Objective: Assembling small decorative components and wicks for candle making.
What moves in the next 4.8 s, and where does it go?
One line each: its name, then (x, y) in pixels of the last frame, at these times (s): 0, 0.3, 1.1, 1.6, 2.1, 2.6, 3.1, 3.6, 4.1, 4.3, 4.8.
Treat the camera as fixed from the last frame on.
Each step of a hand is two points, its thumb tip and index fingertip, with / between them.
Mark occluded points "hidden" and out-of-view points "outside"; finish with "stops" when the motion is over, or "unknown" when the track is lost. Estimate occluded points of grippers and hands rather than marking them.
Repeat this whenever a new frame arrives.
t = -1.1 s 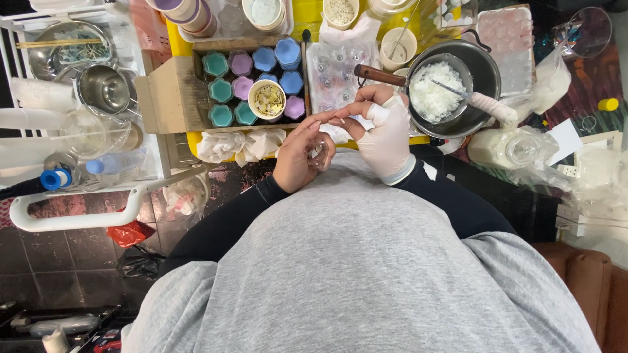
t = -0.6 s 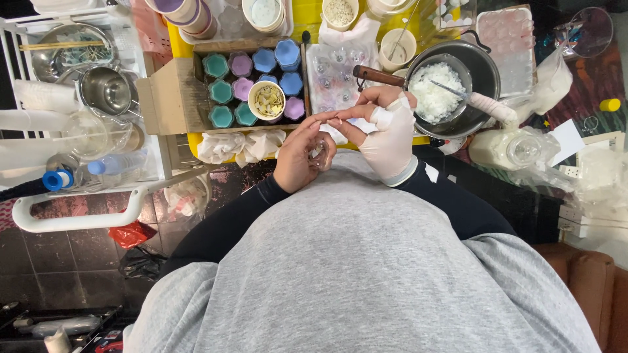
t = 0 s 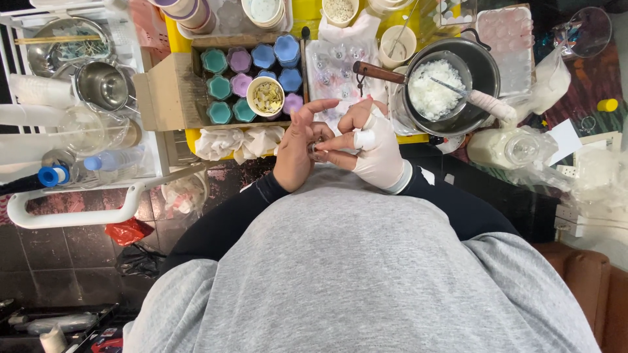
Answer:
small clear plastic candle cup: (316, 150) (317, 148) (314, 149) (315, 148) (315, 148) (316, 150) (319, 152) (324, 147) (347, 141) (360, 127) (353, 109)
bunch of small metal wick tabs: hidden hidden hidden hidden hidden hidden hidden (321, 149) (295, 147) (278, 150) (282, 156)
left hand: (292, 112)/(335, 105) (291, 117)/(329, 105) (290, 121)/(329, 105) (288, 119)/(329, 104) (290, 120)/(327, 104) (295, 120)/(331, 107) (303, 121)/(333, 111) (294, 111)/(343, 105) (271, 106)/(309, 114) (256, 117)/(286, 123) (260, 121)/(292, 128)
right hand: (323, 160)/(324, 148) (331, 156)/(332, 146) (323, 160)/(324, 150) (322, 159)/(324, 148) (322, 157)/(327, 148) (322, 161)/(329, 155) (323, 165)/(332, 158) (328, 177)/(331, 129) (346, 159)/(346, 128) (352, 138)/(353, 112) (349, 122)/(347, 98)

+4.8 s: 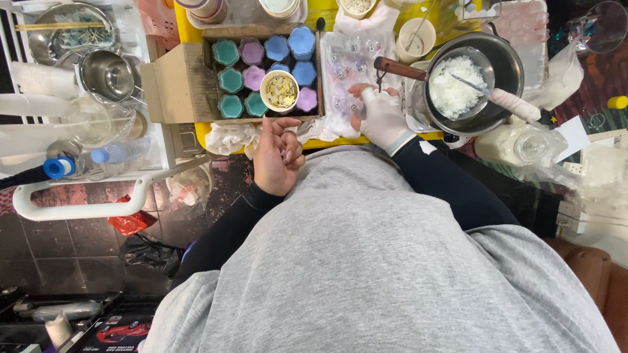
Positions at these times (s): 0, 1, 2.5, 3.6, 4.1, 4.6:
small clear plastic candle cup: hidden (353, 105) (340, 122) (330, 134) (351, 152) (357, 153)
left hand: (264, 117)/(295, 125) (287, 122)/(303, 126) (320, 109)/(325, 143) (343, 152)/(331, 123) (364, 177)/(349, 149) (370, 179)/(351, 153)
right hand: (354, 119)/(351, 94) (353, 117)/(346, 100) (350, 127)/(349, 119) (352, 123)/(354, 115) (365, 160)/(359, 141) (368, 160)/(367, 151)

